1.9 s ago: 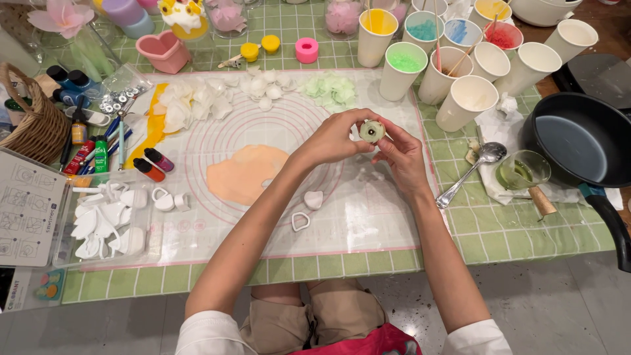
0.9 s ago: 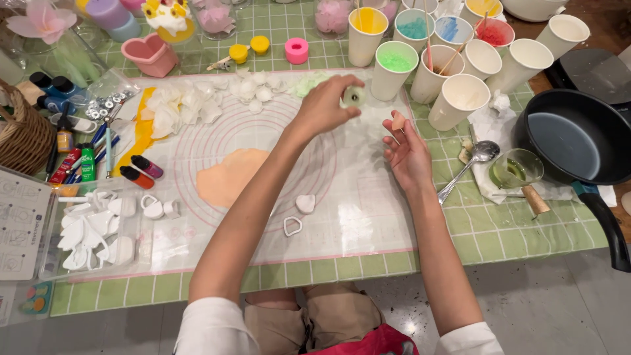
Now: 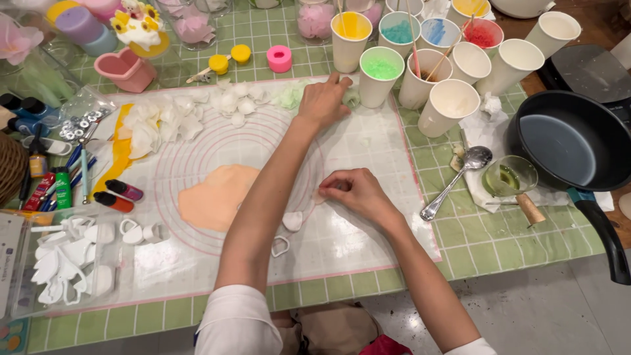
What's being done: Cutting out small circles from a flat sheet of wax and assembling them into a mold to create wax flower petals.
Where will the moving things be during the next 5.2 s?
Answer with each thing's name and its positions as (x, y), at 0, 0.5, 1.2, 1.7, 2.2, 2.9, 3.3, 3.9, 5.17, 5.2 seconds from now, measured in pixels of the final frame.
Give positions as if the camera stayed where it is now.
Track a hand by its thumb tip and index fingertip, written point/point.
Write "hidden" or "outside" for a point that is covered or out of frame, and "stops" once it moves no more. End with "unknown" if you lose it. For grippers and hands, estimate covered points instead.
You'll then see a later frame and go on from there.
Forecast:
white petal-shaped outline cutter: (280, 247) (280, 247) (280, 247) (276, 249) (202, 223) (216, 221) (218, 222) (224, 220) (229, 214) (230, 213)
white petal mold half: hidden hidden (214, 258) (225, 267) (237, 276) stops
left hand: (347, 114)/(347, 84) (234, 146)/(236, 125) (215, 272)/(208, 234) (278, 260)/(276, 240) (214, 231)/(199, 209) (229, 231)/(213, 204) (214, 224)/(209, 208) (223, 223)/(219, 215) (226, 217)/(228, 208) (226, 216)/(229, 208)
right hand: (324, 193)/(323, 189) (365, 138)/(369, 127) (305, 190)/(297, 174) (285, 210)/(281, 205) (268, 220)/(256, 208) (241, 230)/(228, 215) (243, 226)/(227, 212) (254, 220)/(231, 214) (248, 251)/(249, 188) (248, 251)/(249, 188)

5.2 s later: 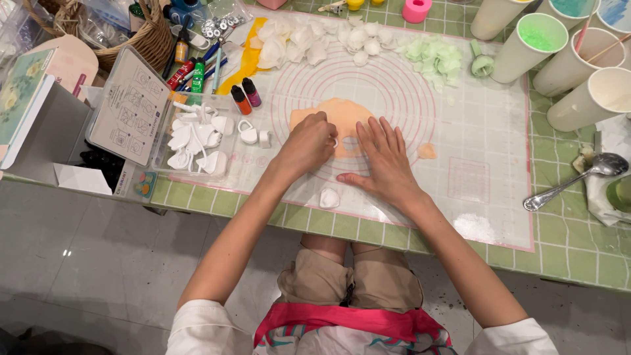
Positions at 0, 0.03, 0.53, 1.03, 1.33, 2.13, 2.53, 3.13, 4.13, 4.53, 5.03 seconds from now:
white petal-shaped outline cutter: (333, 143) (333, 143) (334, 141) (334, 138) (334, 138) (294, 155) (291, 132) (299, 134) (301, 135) (301, 133) (306, 136)
left hand: (329, 145)/(333, 137) (329, 144)/(333, 138) (332, 144)/(333, 135) (332, 141)/(332, 131) (334, 142)/(331, 131) (298, 162)/(298, 147) (293, 139)/(293, 126) (300, 137)/(301, 123) (301, 143)/(298, 133) (302, 140)/(297, 132) (304, 138)/(301, 133)
right hand: (341, 181)/(360, 124) (340, 181)/(361, 124) (338, 180)/(365, 120) (336, 177)/(366, 114) (336, 179)/(363, 116) (339, 182)/(363, 119) (344, 175)/(365, 117) (320, 158)/(311, 135) (325, 149)/(308, 137) (321, 145)/(309, 141) (333, 183)/(348, 122)

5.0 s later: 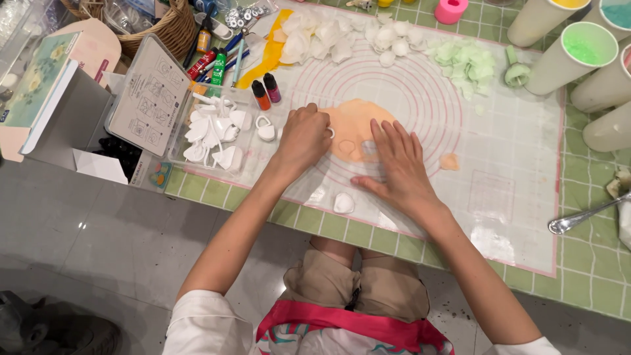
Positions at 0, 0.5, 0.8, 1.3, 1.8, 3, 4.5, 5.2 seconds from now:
white petal-shaped outline cutter: (329, 133) (332, 132) (328, 130) (316, 130) (392, 135) stops
left hand: (327, 135)/(324, 130) (337, 142)/(329, 126) (328, 137)/(323, 126) (318, 139)/(315, 124) (389, 140)/(394, 130) (396, 139)/(396, 130) (395, 155)/(388, 130) (395, 147)/(392, 128)
right hand: (354, 184)/(375, 122) (355, 196)/(392, 127) (354, 196)/(390, 127) (358, 194)/(402, 125) (388, 169)/(419, 125) (390, 169)/(404, 138) stops

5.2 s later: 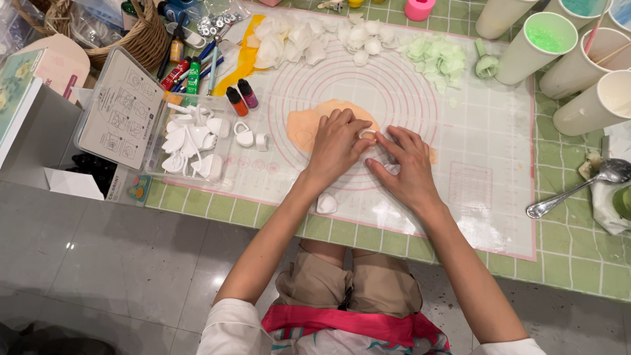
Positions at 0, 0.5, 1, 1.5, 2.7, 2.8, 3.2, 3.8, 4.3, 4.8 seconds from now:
white petal-shaped outline cutter: (368, 137) (370, 139) (369, 142) (366, 137) (372, 115) (376, 118) (392, 125) (389, 132) stops
peach wax petal: hidden hidden hidden hidden (374, 116) (378, 118) (392, 125) (389, 130) (388, 133) (394, 131)
left hand: (372, 144)/(368, 125) (371, 145)/(369, 133) (370, 147)/(367, 138) (364, 139)/(363, 130) (376, 128)/(374, 104) (380, 132)/(379, 104) (388, 130)/(391, 119) (388, 129)/(383, 125) (389, 132)/(383, 128) (389, 133)/(388, 129)
right hand: (370, 165)/(377, 137) (369, 166)/(376, 138) (365, 168)/(377, 148) (363, 176)/(391, 120) (361, 178)/(390, 128) (365, 174)/(389, 124) (396, 141)/(399, 114) (396, 139)/(394, 120) (395, 142)/(393, 123) (401, 136)/(395, 127)

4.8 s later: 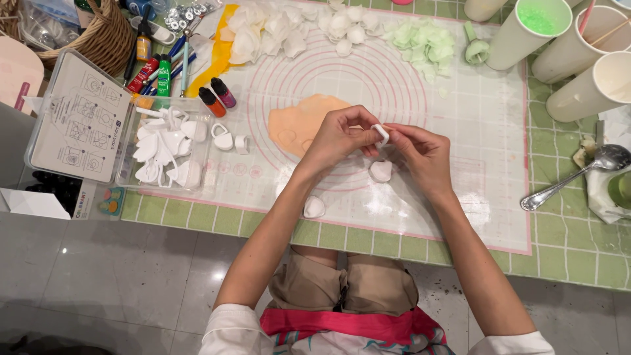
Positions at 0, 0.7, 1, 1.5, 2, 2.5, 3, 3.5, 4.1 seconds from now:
white petal-shaped outline cutter: (380, 135) (359, 155) (357, 185) stops
white petal mold half: (381, 171) (381, 171) (381, 171) (381, 171) (381, 171) (381, 171) (381, 171) (383, 170) (417, 125)
peach wax petal: (385, 131) (401, 123) (403, 124) (412, 116) (412, 119) (390, 110) (386, 104) (384, 97) (389, 104)
left hand: (379, 133)/(378, 129) (356, 153)/(367, 146) (359, 186)/(361, 169) (413, 114)/(413, 113) (412, 116)/(413, 115) (389, 97)/(396, 103) (389, 103)/(390, 103) (379, 87)/(383, 92) (388, 96)/(393, 98)
right hand: (393, 135)/(386, 126) (408, 127)/(401, 122) (408, 129)/(404, 125) (414, 126)/(408, 117) (416, 124)/(410, 117) (440, 122)/(438, 119) (422, 129)/(429, 144) (380, 186)/(389, 162) (426, 128)/(424, 115)

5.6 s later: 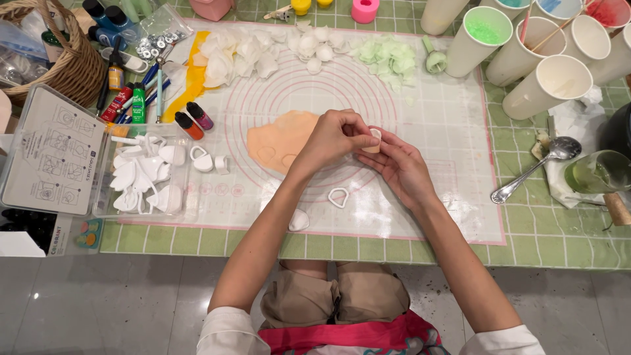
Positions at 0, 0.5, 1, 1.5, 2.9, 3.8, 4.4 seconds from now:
white petal mold half: (375, 136) (373, 138) (376, 139) (377, 139) (392, 124) (402, 117) (419, 112)
white petal mold half: (299, 220) (299, 220) (299, 220) (299, 220) (380, 94) (391, 118) (406, 140)
peach wax petal: (372, 146) (370, 146) (373, 143) (374, 143) (391, 125) (403, 116) (420, 110)
left hand: (374, 140)/(368, 139) (375, 136)/(360, 135) (375, 133)/(369, 131) (376, 136)/(370, 132) (380, 100)/(380, 82) (388, 124)/(388, 109) (406, 144)/(410, 131)
right hand: (385, 141)/(369, 130) (382, 143)/(366, 132) (382, 144)/(370, 130) (380, 144)/(369, 130) (409, 126)/(396, 112) (411, 126)/(405, 111) (431, 121)/(428, 109)

